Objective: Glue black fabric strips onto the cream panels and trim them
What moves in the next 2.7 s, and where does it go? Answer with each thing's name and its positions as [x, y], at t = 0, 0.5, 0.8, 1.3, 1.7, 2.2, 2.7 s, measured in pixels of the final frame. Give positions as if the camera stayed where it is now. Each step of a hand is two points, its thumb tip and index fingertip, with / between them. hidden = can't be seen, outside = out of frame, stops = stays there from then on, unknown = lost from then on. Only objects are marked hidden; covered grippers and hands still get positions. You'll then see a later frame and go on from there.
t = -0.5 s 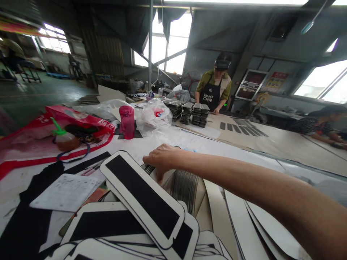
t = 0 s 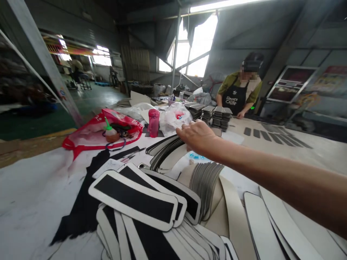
stack of plain cream panels: [169, 147] [212, 142] [330, 188] hidden hidden hidden hidden
right hand: [186, 142]/[182, 135] [230, 155]/[234, 133] outside unknown

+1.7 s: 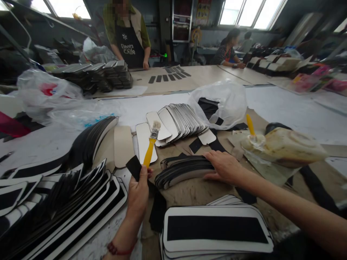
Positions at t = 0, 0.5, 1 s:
bunch of black fabric strips: [136, 170] [142, 161] [140, 162]
stack of plain cream panels: [191, 170] [198, 170] [194, 169]
left hand: [144, 165]/[149, 167] [152, 158]/[156, 160] [149, 161]/[152, 162]
right hand: [206, 173]/[205, 156] [216, 168]/[209, 153] [212, 156]/[211, 148]

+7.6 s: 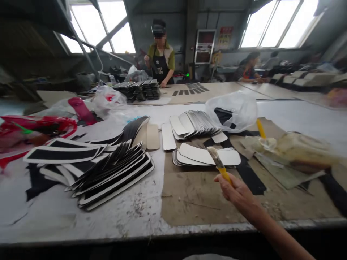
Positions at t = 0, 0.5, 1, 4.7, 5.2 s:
yellow-handled glue brush: [221, 168] [250, 149] [238, 144] [285, 131] [300, 144]
stack of plain cream panels: [206, 157] [203, 158] [202, 162] [209, 166] [209, 166]
right hand: [220, 179]/[215, 182] [238, 151]/[242, 155] [231, 151]/[230, 149] [288, 126]/[286, 129] [312, 139]/[311, 138]

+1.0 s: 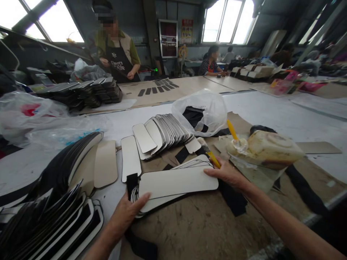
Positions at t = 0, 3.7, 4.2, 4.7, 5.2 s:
yellow-handled glue brush: [213, 158] [257, 135] [271, 147] [251, 235] outside
bunch of black fabric strips: [133, 187] hidden hidden outside outside
stack of plain cream panels: [176, 185] [181, 207] stops
single long cream panel: hidden hidden hidden [196, 245] outside
right hand: [206, 171]/[205, 163] [259, 130]/[257, 133] [282, 142]/[280, 139] [266, 219]/[257, 220] outside

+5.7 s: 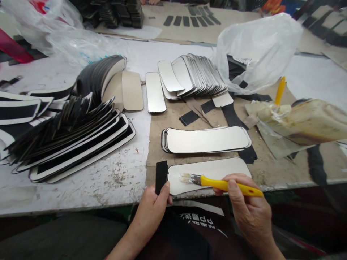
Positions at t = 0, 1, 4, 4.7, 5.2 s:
yellow-handled glue brush: [220, 185] [283, 201] hidden hidden [219, 179]
bunch of black fabric strips: [162, 178] hidden hidden hidden [150, 167]
right hand: [231, 183]/[225, 183] [280, 200]/[277, 192] unknown

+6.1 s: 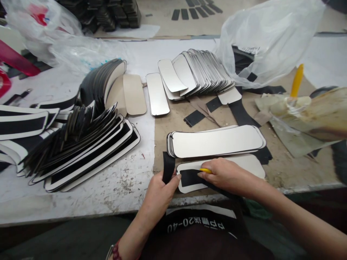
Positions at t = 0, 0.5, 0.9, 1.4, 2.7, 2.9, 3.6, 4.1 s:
yellow-handled glue brush: [207, 171] [207, 171] [265, 169] [252, 163] [274, 160] [270, 167] [284, 189] [285, 188]
bunch of black fabric strips: [168, 168] [171, 168] [167, 168] [166, 169] [167, 167] [167, 167] [155, 176] [158, 172]
single long cream panel: [221, 173] [221, 173] [209, 173] [207, 174] [212, 175] [215, 174] [218, 180] [212, 181]
single black fabric strip: [215, 185] [217, 183] [212, 174] [208, 175] [213, 175] [216, 175] [220, 182] [213, 182]
left hand: [181, 173]/[179, 180] [184, 173]/[181, 173] [182, 172]/[173, 175] [183, 173]/[171, 177] [182, 173]/[170, 179] [183, 174]/[172, 180] [177, 181]/[173, 174] [172, 174]/[168, 167]
right hand: [200, 173]/[207, 179] [204, 174]/[209, 178] [254, 170]/[258, 175] [245, 163]/[249, 167] [258, 155]/[264, 168] [253, 165]/[264, 176] [264, 174]/[270, 186] [264, 172]/[268, 184]

